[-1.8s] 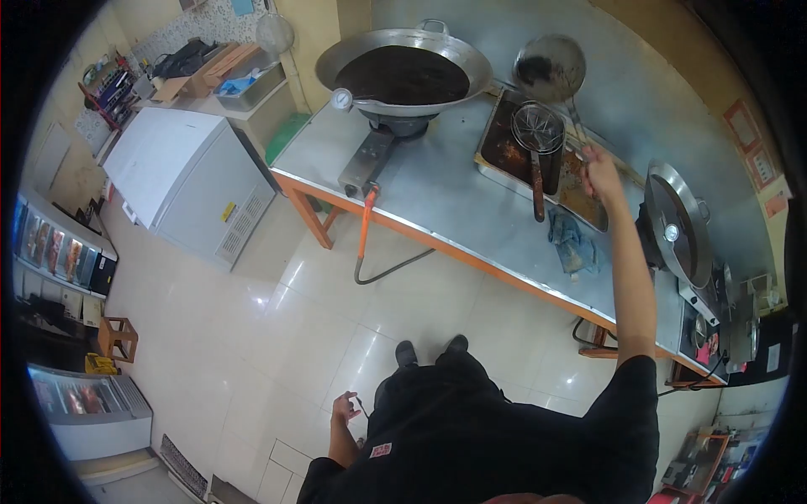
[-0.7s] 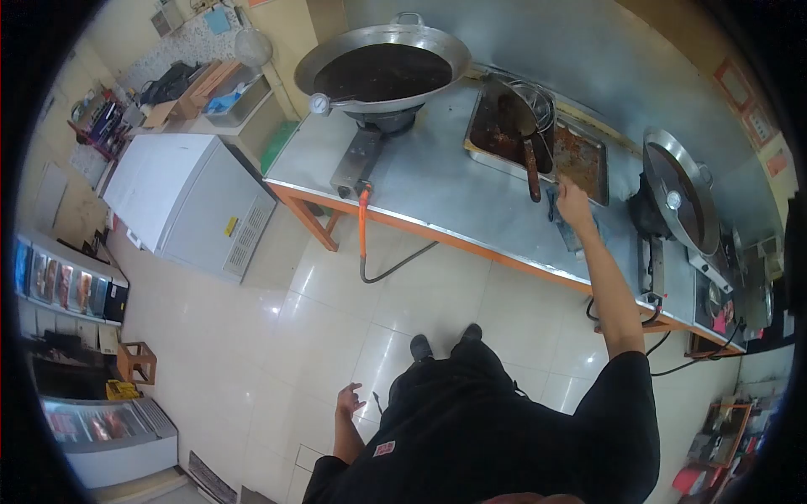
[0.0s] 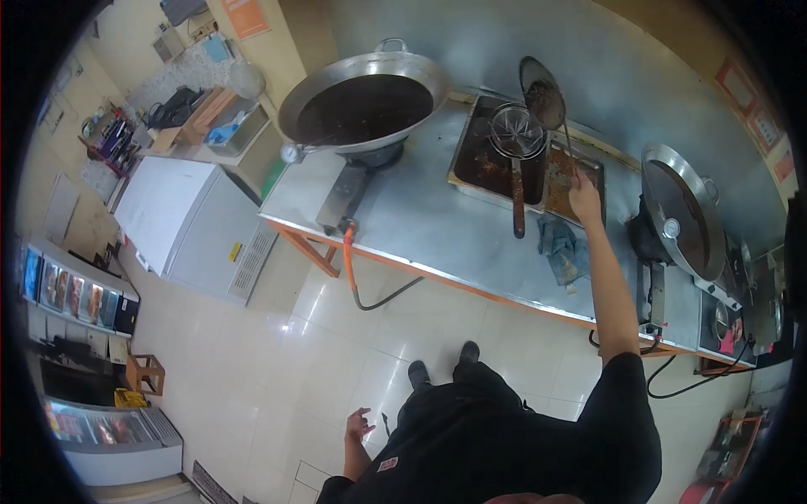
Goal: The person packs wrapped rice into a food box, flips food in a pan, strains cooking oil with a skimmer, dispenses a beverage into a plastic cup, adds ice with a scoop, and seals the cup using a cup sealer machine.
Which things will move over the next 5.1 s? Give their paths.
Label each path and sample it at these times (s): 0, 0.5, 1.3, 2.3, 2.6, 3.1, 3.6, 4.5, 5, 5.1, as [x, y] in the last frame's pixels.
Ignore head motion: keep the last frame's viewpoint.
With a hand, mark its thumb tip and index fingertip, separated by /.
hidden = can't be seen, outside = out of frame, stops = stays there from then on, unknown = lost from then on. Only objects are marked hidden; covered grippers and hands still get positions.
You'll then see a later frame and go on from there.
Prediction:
fine mesh skimmer: [543, 96] [526, 128] [614, 180] hidden hidden hidden hidden hidden hidden hidden
left hand: [363, 411]/[369, 409] [395, 430]/[398, 423] [463, 412]/[470, 406] unknown
right hand: [574, 179]/[576, 169] [549, 181]/[555, 162] [614, 428]/[612, 423] unknown

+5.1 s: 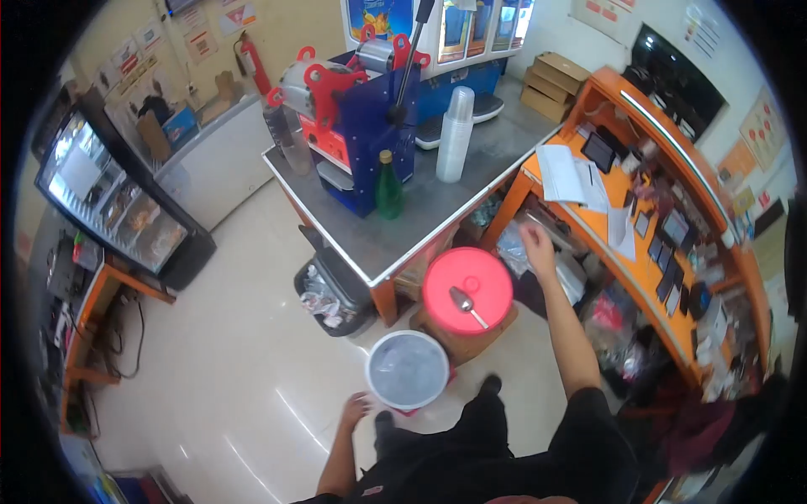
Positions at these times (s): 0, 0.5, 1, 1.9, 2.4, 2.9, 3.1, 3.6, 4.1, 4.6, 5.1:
clear plastic cup: hidden [461, 98] [462, 80] [511, 91] [488, 69] stops
left hand: [365, 402]/[365, 393] [455, 477]/[456, 476] [441, 411]/[439, 408] [530, 128]/[514, 124] [517, 205]/[506, 212] [525, 210]/[512, 213] [526, 210]/[512, 215] [527, 214]/[512, 218] [526, 210]/[512, 214] [521, 217]/[508, 220] [517, 225]/[508, 228]
right hand: [519, 231]/[520, 230] [455, 89]/[461, 78] [462, 65]/[465, 58] [508, 100]/[512, 87] [483, 71]/[493, 63] [483, 71]/[491, 63] [482, 72]/[491, 63] [481, 71]/[490, 64] [481, 72]/[491, 64] [481, 70]/[489, 64] [479, 71]/[478, 63]

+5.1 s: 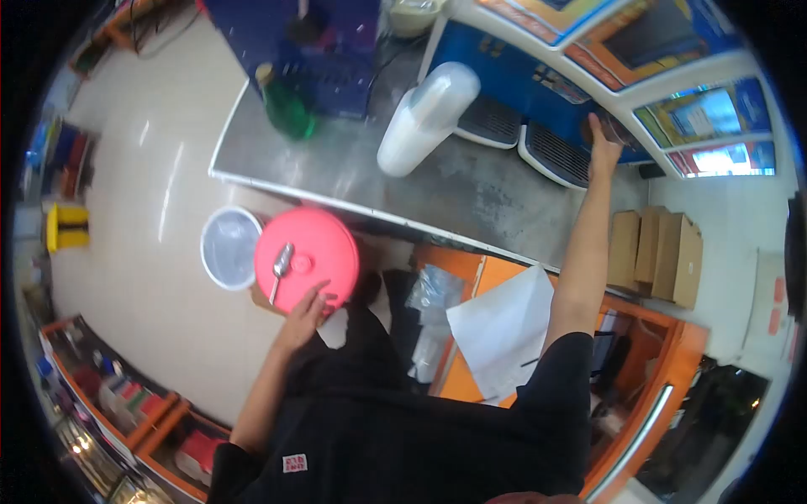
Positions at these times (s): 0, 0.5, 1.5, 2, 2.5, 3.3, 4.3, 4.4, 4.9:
clear plastic cup: [605, 131] [601, 133] [605, 131] [585, 167] [372, 214] [274, 206] [149, 251] [150, 250] [156, 257]
metal ice scoop: [281, 265] [281, 265] [281, 265] [281, 265] [281, 265] [281, 265] [276, 265] [246, 263] [255, 257]
left hand: [323, 296]/[328, 283] [299, 291]/[308, 280] [288, 297]/[296, 286] [279, 304]/[282, 289] [261, 281]/[257, 268] [228, 284]/[219, 259] [156, 256]/[148, 236] [157, 255]/[149, 235] [165, 261]/[155, 244]
right hand: [591, 115]/[609, 111] [591, 118]/[606, 113] [588, 119]/[608, 114] [564, 158]/[595, 157] [349, 226]/[385, 194] [260, 217]/[280, 189] [259, 278]/[268, 276] [232, 274]/[240, 272] [249, 253]/[254, 252]

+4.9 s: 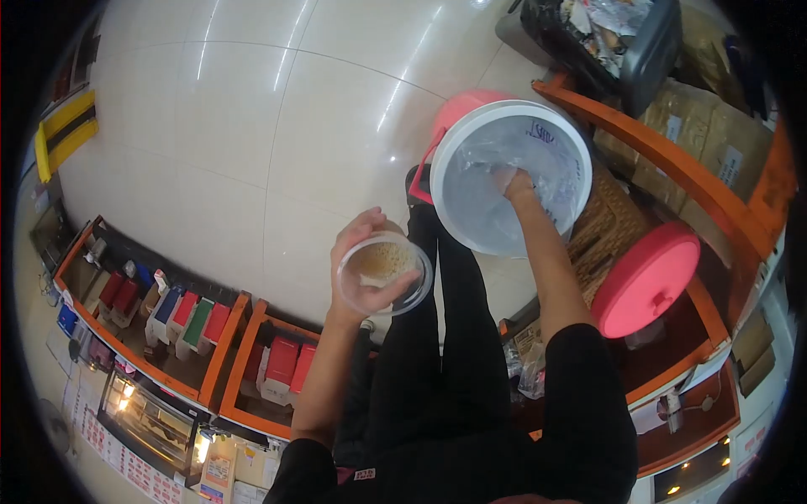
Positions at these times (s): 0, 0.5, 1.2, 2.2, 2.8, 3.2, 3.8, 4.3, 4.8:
clear plastic cup: [383, 271] [410, 270] [478, 239] [506, 232] [466, 251] [444, 249] [469, 262] [525, 261] [522, 265]
metal ice scoop: [499, 178] [515, 192] [553, 228] [570, 255] [533, 193] [519, 173] [552, 235] [585, 287] [601, 306]
left hand: [416, 275]/[370, 226] [439, 274]/[399, 226] [488, 250]/[472, 204] [505, 242]/[509, 203] [478, 259]/[461, 219] [463, 253]/[436, 215] [486, 271]/[465, 228] [525, 272]/[531, 231] [525, 281]/[527, 234]
right hand: [499, 174]/[501, 171] [496, 201]/[500, 201] [580, 240]/[578, 237] [594, 277]/[601, 275] [533, 188]/[530, 188] [509, 188]/[513, 188] [577, 241]/[578, 240] [605, 303]/[612, 302] [617, 323]/[620, 323]

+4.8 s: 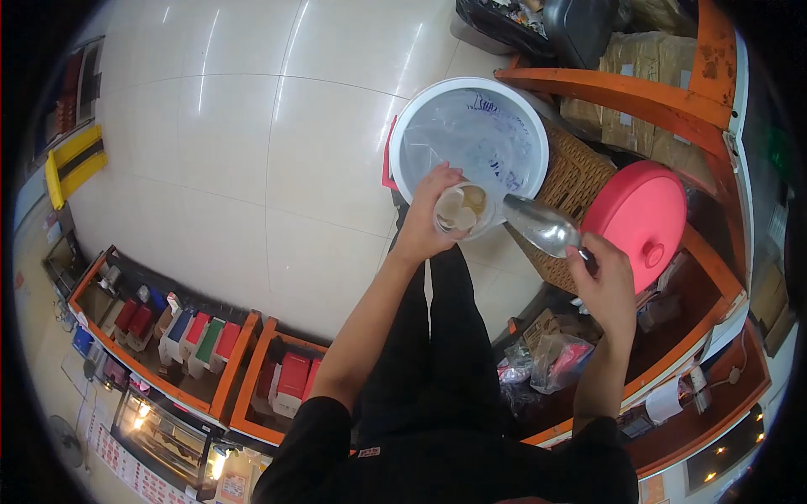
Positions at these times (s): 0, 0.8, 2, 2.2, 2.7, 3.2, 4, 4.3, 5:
clear plastic cup: [462, 210] [408, 208] hidden hidden hidden hidden hidden hidden hidden
metal ice scoop: [543, 228] [498, 174] [501, 143] [501, 143] hidden hidden hidden hidden hidden
left hand: [472, 228]/[457, 177] [456, 236]/[409, 169] unknown
right hand: [573, 249]/[580, 252] [521, 216]/[524, 214] unknown

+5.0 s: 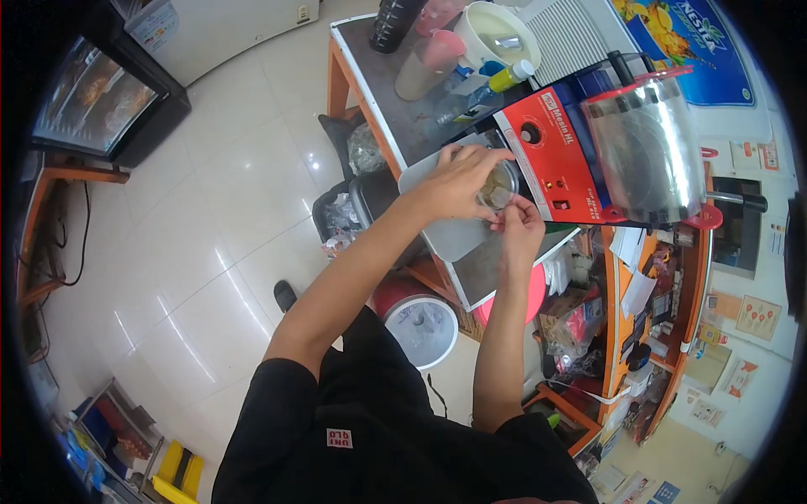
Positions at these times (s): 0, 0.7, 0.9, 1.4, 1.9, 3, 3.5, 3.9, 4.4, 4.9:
roll of shiny sealing film: [647, 151] [647, 151] [647, 151] [647, 151] [675, 149] [691, 138] [676, 122] [653, 126] [647, 123] [646, 123]
left hand: [492, 218]/[510, 157] [409, 205]/[394, 175] [413, 218]/[399, 187] [334, 230]/[325, 211] [311, 235]/[304, 218] [682, 183]/[694, 143] [662, 183]/[677, 165] [664, 183]/[679, 167] [661, 201]/[679, 158] [656, 195]/[670, 154]
right hand: [509, 202]/[508, 196] [566, 246]/[568, 234] [708, 252]/[719, 228] [619, 175]/[657, 156] [709, 160]/[714, 144] [721, 164]/[716, 148] [657, 129]/[679, 112] [631, 130]/[652, 95] [632, 118]/[637, 79] [643, 127]/[647, 80]

